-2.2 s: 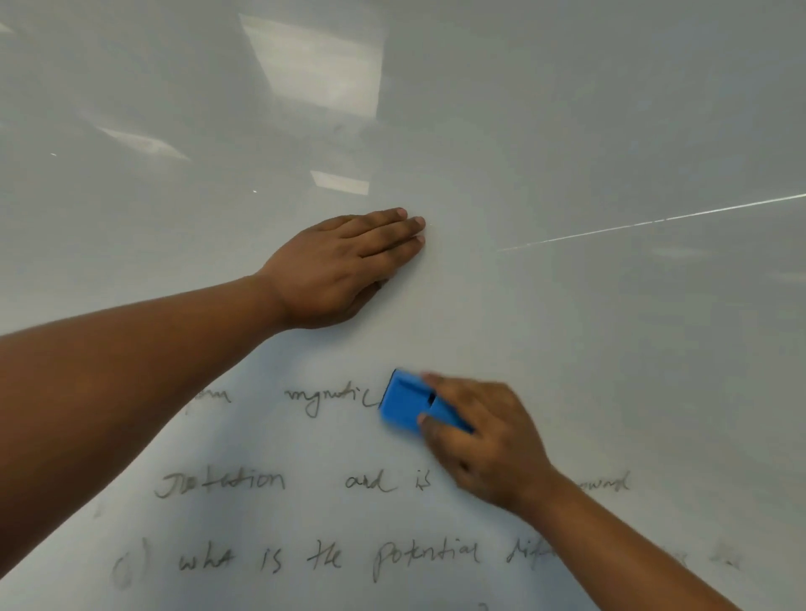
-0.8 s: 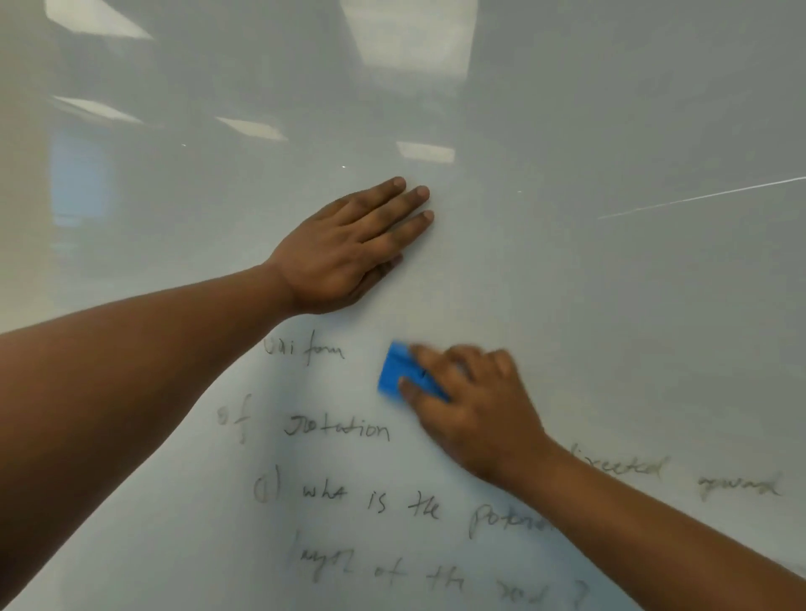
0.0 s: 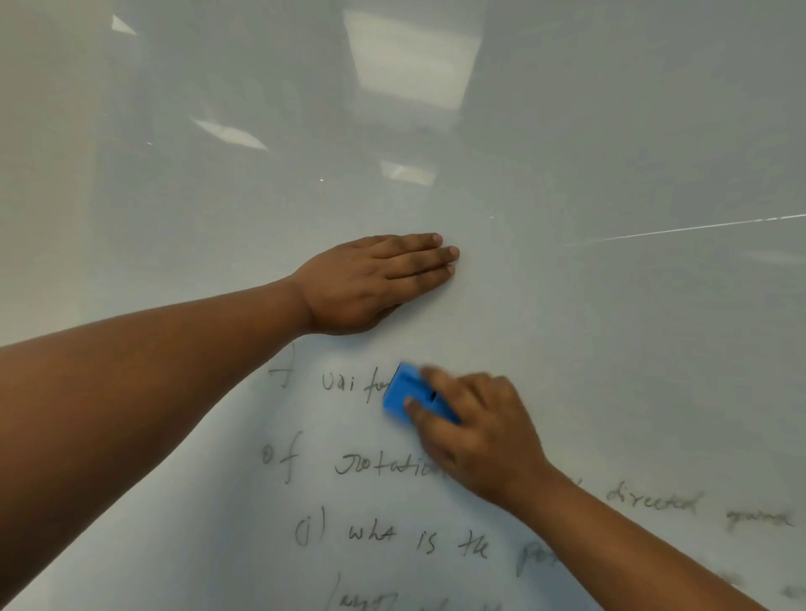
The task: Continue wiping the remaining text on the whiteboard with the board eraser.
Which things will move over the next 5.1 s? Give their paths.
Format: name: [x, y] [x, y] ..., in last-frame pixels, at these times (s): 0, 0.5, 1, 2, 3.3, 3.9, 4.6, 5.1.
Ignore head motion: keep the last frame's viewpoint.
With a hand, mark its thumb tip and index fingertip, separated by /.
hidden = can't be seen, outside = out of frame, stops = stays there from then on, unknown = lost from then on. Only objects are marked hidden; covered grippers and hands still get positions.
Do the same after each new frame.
blue board eraser: [422, 399] [406, 342] [316, 406] [263, 408] [280, 480] [402, 482] [390, 453] [519, 456]
left hand: [406, 286]/[444, 261] [343, 272]/[384, 247] [297, 269]/[320, 230] [270, 258]/[298, 225] [287, 367]/[322, 330] [288, 374]/[319, 337] [323, 376]/[356, 343] [436, 371]/[461, 328]
right hand: [423, 416]/[414, 396] [398, 360]/[393, 343] [326, 420]/[312, 413] [269, 418]/[258, 414] [271, 503]/[263, 480] [372, 484]/[396, 462] [372, 471]/[381, 442] [501, 468]/[517, 439]

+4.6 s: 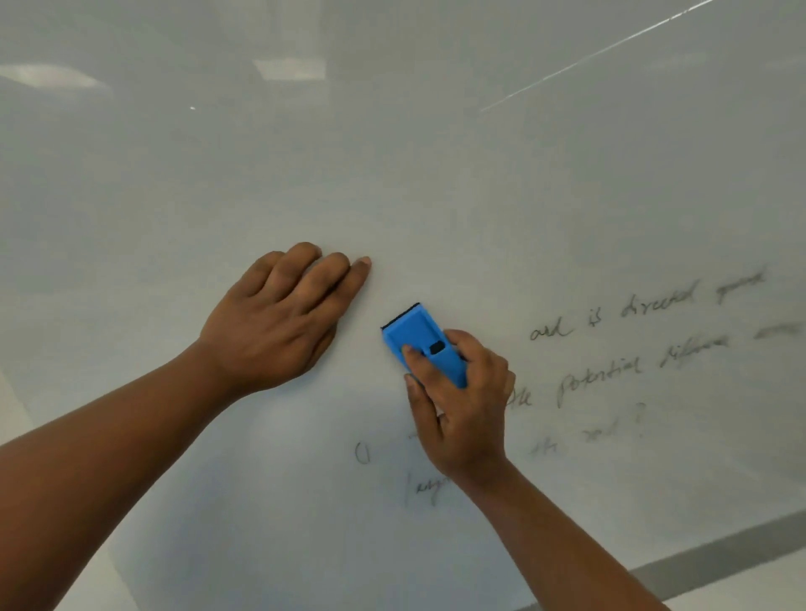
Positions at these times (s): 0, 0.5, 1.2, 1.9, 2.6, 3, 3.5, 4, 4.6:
blue board eraser: [427, 349] [548, 305] [629, 289] outside outside outside outside outside [728, 327]
left hand: [327, 299]/[353, 249] [448, 250]/[462, 193] [610, 208]/[640, 146] [692, 216]/[729, 163] [739, 240]/[770, 196] [758, 244]/[803, 200] [764, 243]/outside [769, 240]/[795, 211] [749, 256]/[759, 245]
right hand: [416, 372]/[414, 342] [534, 323]/[542, 290] [608, 307]/[623, 275] outside outside outside [795, 323]/outside [802, 324]/outside [710, 349]/[724, 318]

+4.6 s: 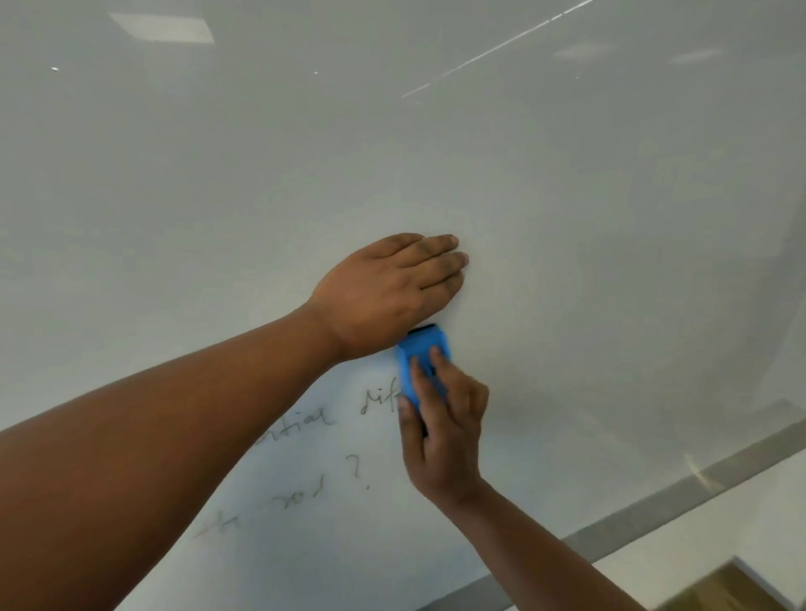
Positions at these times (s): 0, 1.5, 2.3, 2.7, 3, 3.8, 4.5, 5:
blue board eraser: [426, 365] [400, 384] [336, 464] [275, 463] [284, 415] [230, 470] [349, 468] [287, 509]
left hand: [420, 283]/[449, 266] [242, 282]/[268, 236] [212, 303]/[266, 269] [154, 306]/[186, 263] [120, 315]/[152, 265] [119, 316]/[156, 269] [118, 317]/[158, 272] [85, 343]/[154, 307]
right hand: [406, 392]/[418, 355] [375, 403]/[397, 367] [319, 481]/[349, 440] [245, 500]/[267, 454] [255, 439]/[280, 400] [229, 494]/[203, 469] [332, 492]/[341, 452] [271, 523]/[310, 484]

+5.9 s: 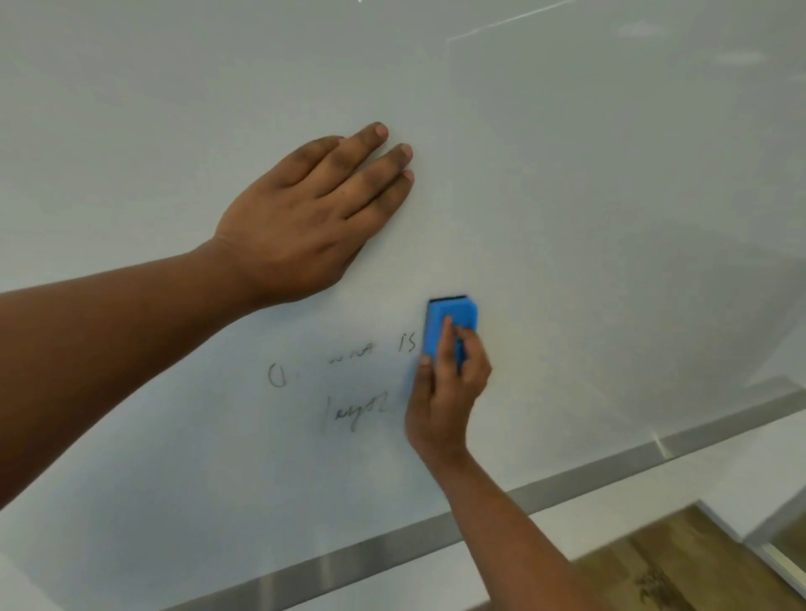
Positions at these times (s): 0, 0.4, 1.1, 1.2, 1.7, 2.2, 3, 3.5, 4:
blue board eraser: [450, 334] [484, 351] [446, 411] [408, 417] [408, 355] [346, 364] [286, 414] [321, 437] [385, 400]
left hand: [364, 206]/[402, 153] [360, 207]/[399, 157] [359, 207]/[395, 163] [358, 208]/[394, 162] [354, 211]/[393, 169] [350, 209]/[390, 175] [279, 240]/[318, 200] [283, 243]/[322, 204] [286, 251]/[328, 216]
right hand: [431, 355]/[450, 321] [462, 367]/[487, 339] [424, 428]/[447, 405] [390, 434]/[407, 407] [388, 379]/[404, 343] [324, 390]/[333, 358] [292, 438]/[268, 416] [325, 457]/[312, 434] [371, 421]/[378, 394]

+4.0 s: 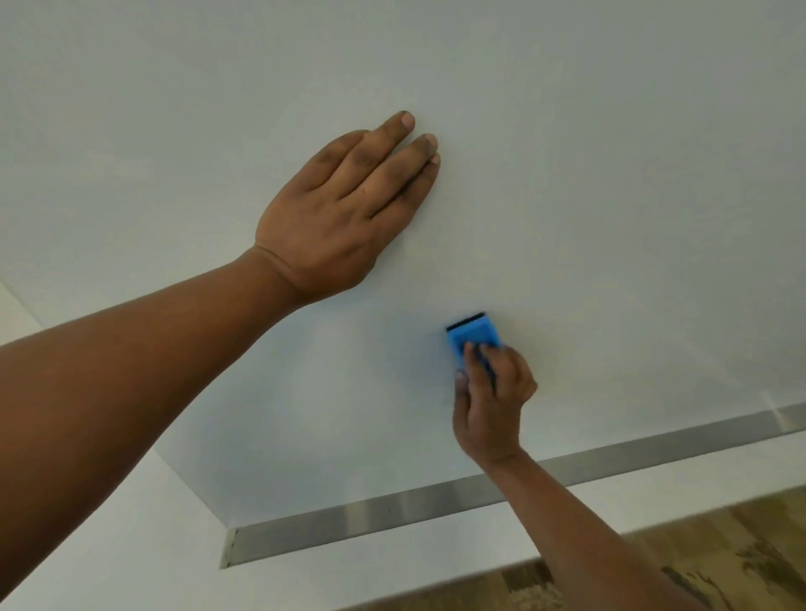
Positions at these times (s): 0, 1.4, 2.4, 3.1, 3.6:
blue board eraser: [476, 345] hidden [628, 253] [565, 454] [551, 473]
left hand: [380, 183]/[424, 138] outside [650, 272]/[614, 144] [551, 476]/[549, 429] [537, 495]/[539, 452]

